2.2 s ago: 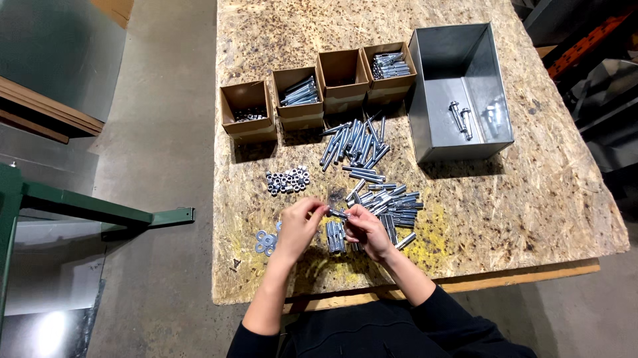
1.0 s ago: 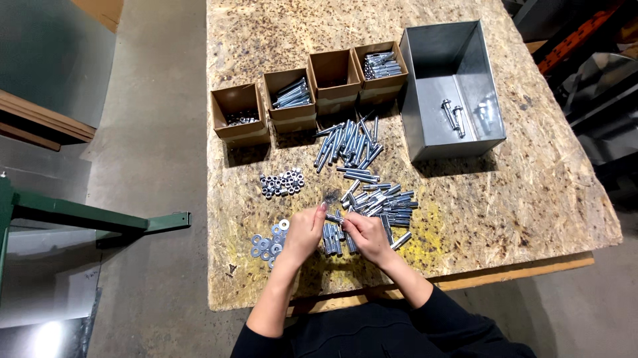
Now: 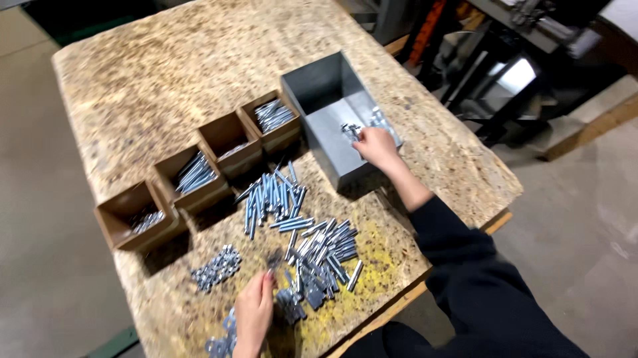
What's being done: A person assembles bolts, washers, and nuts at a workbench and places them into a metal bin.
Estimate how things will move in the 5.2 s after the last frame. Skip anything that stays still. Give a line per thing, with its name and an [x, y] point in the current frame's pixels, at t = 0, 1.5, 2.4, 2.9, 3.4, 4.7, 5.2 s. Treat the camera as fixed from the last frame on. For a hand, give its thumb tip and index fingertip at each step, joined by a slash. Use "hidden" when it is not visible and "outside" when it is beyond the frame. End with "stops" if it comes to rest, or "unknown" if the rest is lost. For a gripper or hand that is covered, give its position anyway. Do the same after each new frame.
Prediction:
steel anchor bolt with sleeve and nut: [355, 139] [346, 153] stops
steel anchor bolt: hidden [280, 184] [328, 251] [289, 286] [279, 298] [289, 286] [277, 286]
steel sleeve tube: hidden hidden [284, 282] [233, 288] [244, 302] hidden hidden
flat steel washer: hidden hidden hidden hidden hidden [229, 315] [263, 289]
left hand: [269, 276]/[275, 286] [221, 305]/[222, 299] [292, 288]/[285, 293] [243, 300]/[250, 288] [266, 301]/[263, 294] [237, 314]/[230, 313] [266, 302]/[263, 288]
right hand: [353, 146]/[358, 145] [279, 188]/[287, 187] [336, 262]/[331, 264] [302, 294]/[297, 294] [293, 301]/[288, 303] [299, 286]/[294, 288] [290, 286]/[284, 285]

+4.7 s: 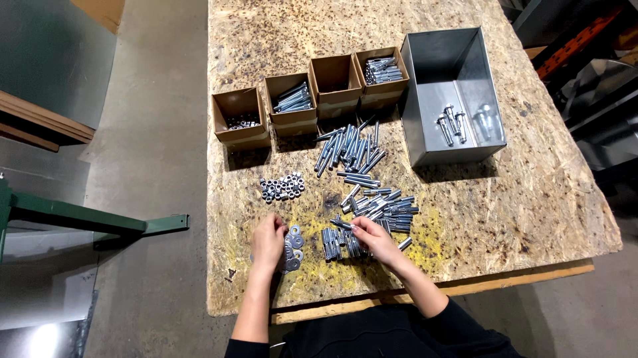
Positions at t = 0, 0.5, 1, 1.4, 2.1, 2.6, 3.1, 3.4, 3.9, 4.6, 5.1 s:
steel anchor bolt: [344, 225] [337, 218] [336, 217] [336, 216] [335, 225] [331, 223] [334, 224] [336, 226] [355, 220] [446, 123] [450, 114]
flat steel washer: [282, 228] [327, 213] hidden hidden hidden hidden hidden hidden hidden hidden hidden
steel hex nut: hidden hidden [278, 191] [294, 197] [319, 222] [318, 219] [322, 220] hidden hidden hidden hidden
left hand: [288, 230]/[283, 226] [325, 225]/[326, 212] [287, 205]/[284, 193] [301, 202]/[297, 199] [318, 220]/[320, 227] [316, 218]/[319, 213] [322, 220]/[325, 212] [328, 220]/[327, 228] [348, 218]/[346, 215] [336, 206]/[340, 202] [324, 214]/[328, 209]
right hand: [353, 229]/[347, 229] [346, 225]/[340, 222] [347, 221]/[340, 220] [349, 222]/[344, 220] [344, 230]/[340, 225] [344, 226]/[338, 224] [345, 226]/[340, 224] [345, 227]/[343, 234] [365, 223]/[353, 228] [441, 126]/[444, 129] [447, 123]/[449, 124]

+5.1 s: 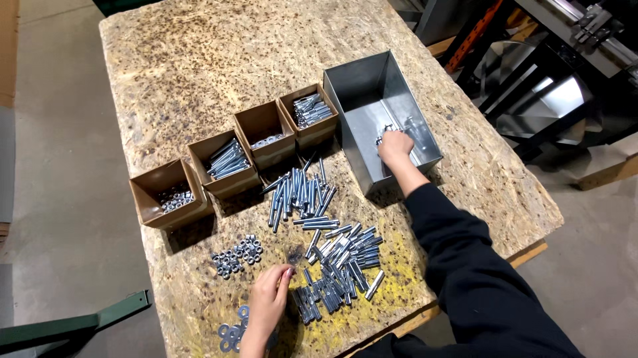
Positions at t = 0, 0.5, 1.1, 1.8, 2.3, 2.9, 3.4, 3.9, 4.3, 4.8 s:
steel anchor bolt: [386, 136] [388, 156] stops
steel anchor bolt: hidden [322, 201] [318, 207] [286, 297] [279, 293] [276, 293] [276, 294] [294, 285] [306, 273] [297, 275]
steel sleeve tube: hidden hidden hidden [326, 256] [335, 244] [309, 262] [308, 264] hidden hidden hidden
left hand: [289, 276]/[292, 269] [288, 284]/[292, 278] [275, 301]/[276, 287] [276, 303]/[279, 300] [273, 305]/[271, 295] [267, 300]/[268, 293] [269, 301]/[269, 293] [304, 299]/[289, 284] [281, 302]/[268, 279] [249, 276]/[242, 264]
right hand: [385, 145]/[388, 145] [323, 202]/[322, 197] [320, 209]/[315, 198] [327, 268]/[321, 258] [324, 249]/[323, 241] [314, 269]/[304, 257] [316, 263]/[314, 258] [298, 280]/[295, 261] [307, 269]/[300, 261] [305, 282]/[297, 275]

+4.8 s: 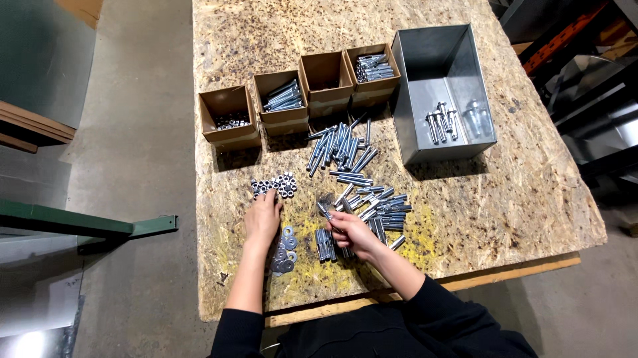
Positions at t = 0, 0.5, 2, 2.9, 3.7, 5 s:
steel hex nut: hidden hidden [271, 191] [311, 219] [315, 223] [321, 220]
left hand: [280, 208]/[277, 196] [291, 236]/[287, 229] [280, 204]/[276, 196] [312, 223]/[312, 220] [315, 224]/[315, 217] [318, 225]/[321, 218]

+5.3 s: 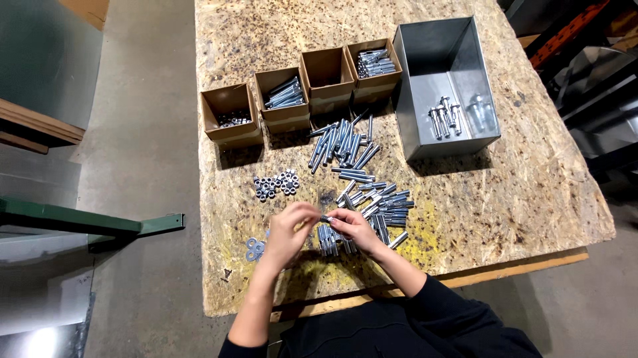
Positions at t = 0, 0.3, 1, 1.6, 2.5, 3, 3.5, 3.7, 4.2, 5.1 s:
steel anchor bolt: [326, 219] [325, 217] [383, 161] [428, 115] [426, 124] stops
steel anchor bolt: hidden hidden hidden [368, 149] [360, 160] [366, 162] [374, 165] [365, 167] [345, 195] [330, 204]
steel sleeve tube: hidden hidden hidden [346, 185] [345, 192] [343, 197] [321, 182] [317, 183] [316, 202] hidden
left hand: [316, 218]/[320, 215] [320, 216]/[316, 223] [329, 194]/[330, 191] [314, 210]/[317, 207] [342, 206]/[337, 198] [343, 205]/[335, 204] [316, 192]/[319, 192] [308, 197]/[313, 193] [305, 209]/[307, 203] [294, 244]/[285, 231]
right hand: [331, 220]/[322, 217] [329, 221]/[321, 219] [385, 164]/[382, 170] [429, 118]/[434, 118] [357, 158]/[357, 154] [378, 155]/[374, 152] [383, 172]/[382, 168] [373, 182]/[369, 175] [358, 198]/[352, 192] [341, 206]/[335, 208]

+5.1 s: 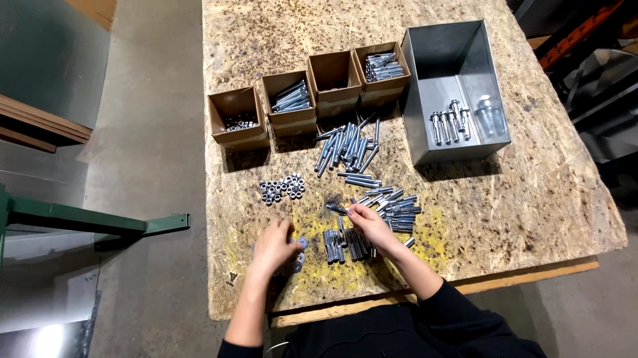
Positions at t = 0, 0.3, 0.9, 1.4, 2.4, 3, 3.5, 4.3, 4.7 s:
steel anchor bolt: [338, 210] [338, 212] [323, 218] [325, 208] [329, 211] [327, 218] [326, 221] [326, 226] [327, 221]
flat steel washer: [301, 243] [302, 244] [312, 214] hidden hidden hidden hidden hidden hidden
steel hex nut: hidden hidden hidden hidden [302, 203] [316, 216] stops
left hand: [301, 249]/[292, 236] [304, 251]/[298, 244] [311, 219]/[312, 210] [309, 211]/[308, 194] [305, 205]/[303, 200] [317, 214]/[317, 217] [319, 223]/[314, 214] [316, 220]/[313, 238] [318, 224]/[319, 217]
right hand: [349, 212]/[343, 214] [349, 215]/[344, 218] [336, 219]/[330, 222] [339, 211]/[331, 213] [342, 214]/[335, 218] [339, 222]/[334, 219] stops

